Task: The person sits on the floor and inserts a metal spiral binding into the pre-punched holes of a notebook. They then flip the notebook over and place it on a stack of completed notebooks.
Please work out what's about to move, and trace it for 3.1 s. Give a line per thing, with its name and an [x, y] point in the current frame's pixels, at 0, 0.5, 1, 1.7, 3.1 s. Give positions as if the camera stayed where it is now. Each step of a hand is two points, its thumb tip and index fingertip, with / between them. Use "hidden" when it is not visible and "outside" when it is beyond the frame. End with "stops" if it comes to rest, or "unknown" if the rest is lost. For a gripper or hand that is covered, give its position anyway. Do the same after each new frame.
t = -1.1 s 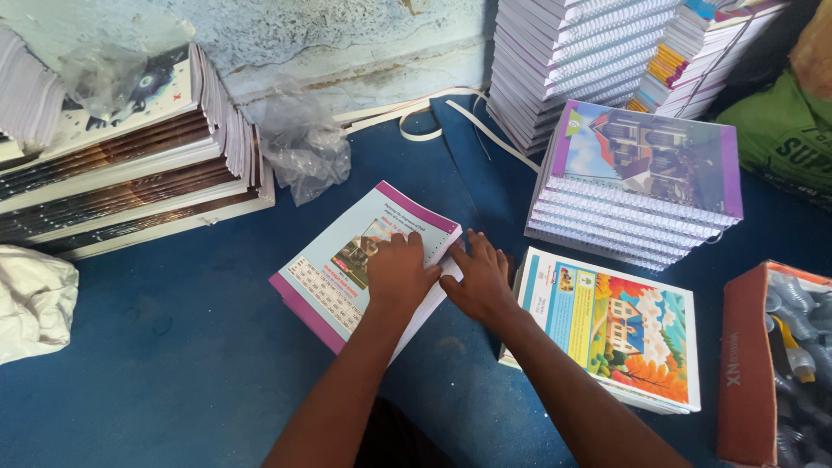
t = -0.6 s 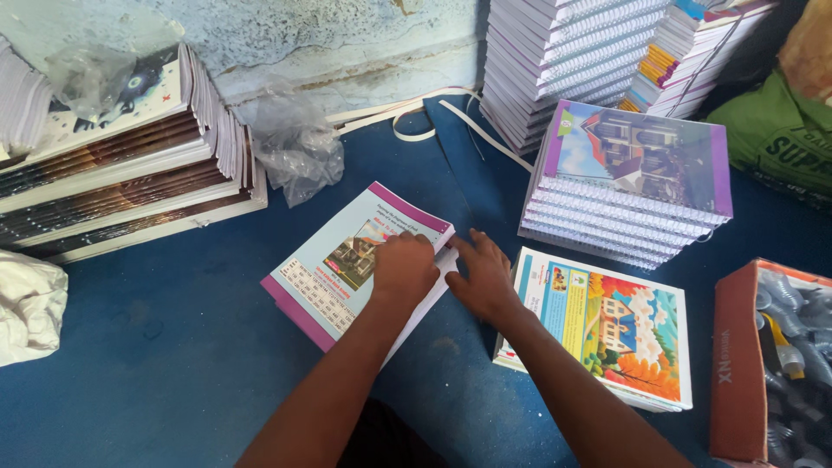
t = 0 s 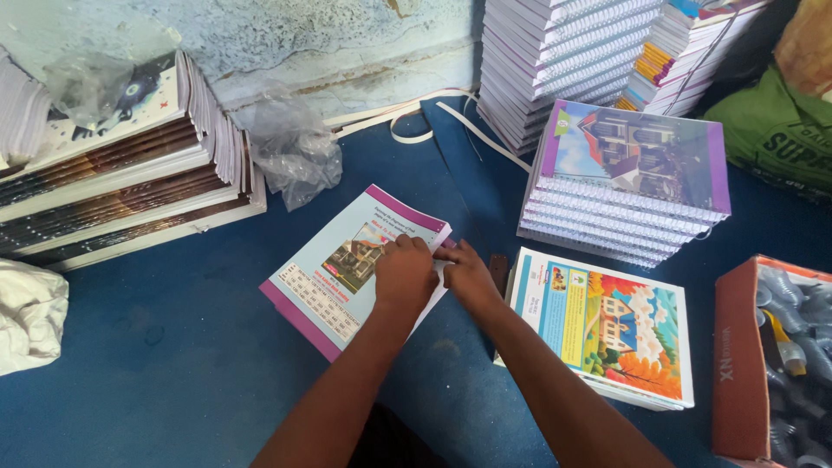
purple-covered notebook with house picture: [356, 269] [354, 267] [375, 223] [620, 343] [604, 397]
left hand: [432, 270]/[415, 248] [415, 247]/[409, 229] [403, 204]/[393, 186] [542, 309]/[539, 274] [535, 392]/[518, 345]
right hand: [448, 279]/[431, 256] [446, 278]/[429, 242] [464, 267]/[480, 233] [648, 359]/[663, 323] [632, 417]/[645, 388]

